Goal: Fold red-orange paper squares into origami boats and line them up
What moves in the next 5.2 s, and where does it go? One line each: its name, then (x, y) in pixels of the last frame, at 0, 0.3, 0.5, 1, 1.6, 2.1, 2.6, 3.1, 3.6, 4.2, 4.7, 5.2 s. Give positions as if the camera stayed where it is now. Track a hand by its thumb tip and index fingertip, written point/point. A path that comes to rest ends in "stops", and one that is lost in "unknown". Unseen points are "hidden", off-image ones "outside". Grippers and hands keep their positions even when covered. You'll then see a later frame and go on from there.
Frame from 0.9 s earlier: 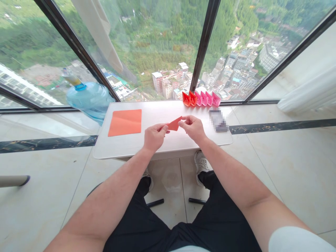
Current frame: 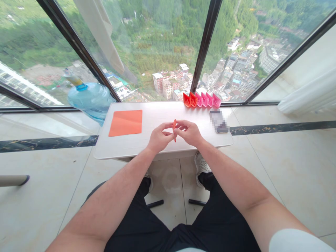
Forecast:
folded red-orange origami paper: (175, 130) (175, 129) (174, 129) (174, 129) (174, 129) (175, 128) (175, 127) (174, 126) (170, 124) (170, 128) stops
left hand: (179, 133)/(175, 124) (178, 133)/(174, 124) (177, 132)/(174, 123) (172, 133)/(174, 125) (174, 128)/(173, 131) (173, 126)/(172, 130) (173, 125)/(172, 125) (175, 127)/(173, 120) (173, 124)/(173, 120) (177, 130)/(175, 127) (174, 132)/(175, 128) (174, 131)/(177, 125)
right hand: (175, 130)/(173, 123) (175, 130)/(173, 122) (174, 130)/(172, 122) (176, 129)/(174, 128) (177, 127)/(177, 128) (178, 125)/(178, 126) (177, 125)/(178, 125) (178, 125)/(177, 123) (175, 123)/(175, 122) (175, 129)/(177, 128) stops

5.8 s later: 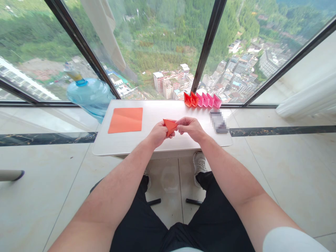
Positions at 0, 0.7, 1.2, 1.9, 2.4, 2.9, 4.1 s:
left hand: (175, 130)/(177, 124) (171, 118)/(173, 117) (172, 119)/(174, 118) (180, 128)/(177, 126) (177, 133)/(179, 131) (171, 128)/(172, 128) (175, 125)/(173, 118)

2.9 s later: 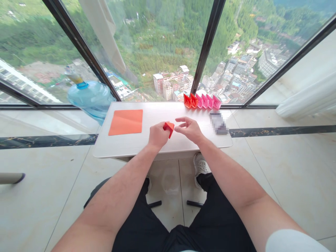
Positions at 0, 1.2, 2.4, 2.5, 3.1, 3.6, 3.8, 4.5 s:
folded red-orange origami paper: (169, 128) (174, 126) (175, 129) (176, 129) (175, 126) (172, 125) (172, 126) (176, 126)
left hand: (171, 130)/(172, 130) (175, 126)/(173, 120) (176, 125)/(175, 126) (176, 125)/(175, 126) (178, 131)/(177, 130) (179, 127)/(177, 127) (179, 127)/(177, 128) (182, 131)/(179, 129)

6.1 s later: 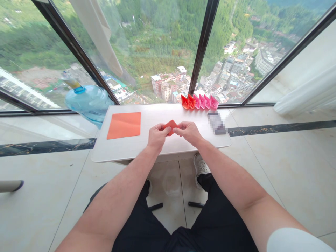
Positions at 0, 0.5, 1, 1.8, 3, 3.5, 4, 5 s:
right hand: (173, 130)/(176, 131) (178, 122)/(174, 128) (173, 133)/(176, 129) (173, 133)/(178, 129) (173, 133)/(177, 130) (172, 134)/(174, 127) (175, 130)/(177, 130) (174, 127)/(176, 131)

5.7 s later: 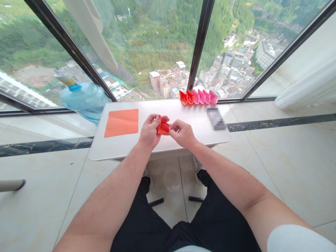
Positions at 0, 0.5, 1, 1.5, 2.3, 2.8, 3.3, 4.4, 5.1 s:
folded red-orange origami paper: (163, 127) (168, 132) (167, 129) (168, 126) (162, 125) (163, 127) (165, 127) (174, 124) (173, 125)
left hand: (163, 115)/(159, 119) (172, 121)/(167, 122) (167, 119)/(170, 120) (168, 116)/(168, 122) (158, 112)/(160, 118) (164, 116)/(164, 121) (163, 115)/(166, 121) (172, 120)/(175, 125) (174, 125)/(174, 125)
right hand: (172, 131)/(172, 131) (166, 128)/(167, 132) (166, 129)/(171, 136) (167, 131)/(168, 133) (164, 132)/(165, 132) (165, 134)/(167, 135) (167, 131)/(168, 136) (175, 123)/(174, 126) (176, 120)/(176, 121)

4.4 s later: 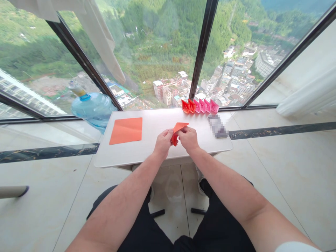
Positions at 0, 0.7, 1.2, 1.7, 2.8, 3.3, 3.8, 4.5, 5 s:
left hand: (175, 128)/(177, 133) (176, 133)/(176, 133) (174, 134)/(173, 132) (170, 135)/(170, 133) (169, 137)/(170, 138) (172, 137)/(171, 132) (171, 136)/(172, 137) stops
right hand: (177, 131)/(177, 134) (179, 129)/(178, 128) (179, 130)/(178, 130) (180, 131)/(178, 128) (180, 135)/(179, 137) (182, 134)/(179, 133) (180, 135)/(178, 137) (179, 138)/(182, 139) (180, 134)/(178, 135)

